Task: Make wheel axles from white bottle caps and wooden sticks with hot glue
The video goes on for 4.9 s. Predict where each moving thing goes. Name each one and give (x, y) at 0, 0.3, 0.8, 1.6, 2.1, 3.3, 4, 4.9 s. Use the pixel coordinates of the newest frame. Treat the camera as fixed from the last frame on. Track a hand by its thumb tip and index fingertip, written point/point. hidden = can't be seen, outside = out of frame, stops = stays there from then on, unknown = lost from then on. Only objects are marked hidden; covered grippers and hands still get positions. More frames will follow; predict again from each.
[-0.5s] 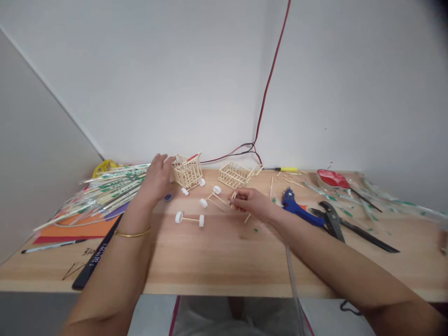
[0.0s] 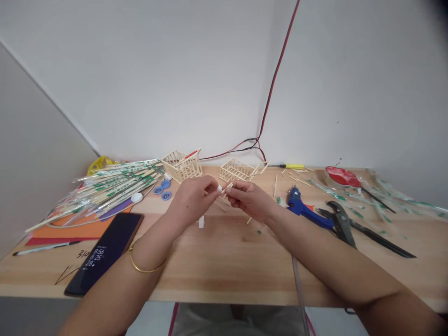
wooden stick cart with white wheels and red handle: (183, 166) (183, 166) (183, 166) (183, 166) (183, 166) (159, 156) (169, 157) (166, 155)
short wooden stick: (225, 189) (227, 189) (216, 194) (218, 194) (220, 199) (222, 199) stops
left hand: (219, 191)/(217, 194) (221, 194)/(222, 197) (209, 197)/(213, 201) (208, 199)/(210, 197) (195, 180)/(183, 185) (146, 153)/(143, 159) (145, 156)/(151, 152) (146, 157)/(150, 150)
right hand: (227, 189)/(228, 195) (226, 192)/(226, 195) (236, 194)/(232, 191) (227, 195)/(223, 199) (229, 195)/(224, 198) (231, 197)/(225, 198) stops

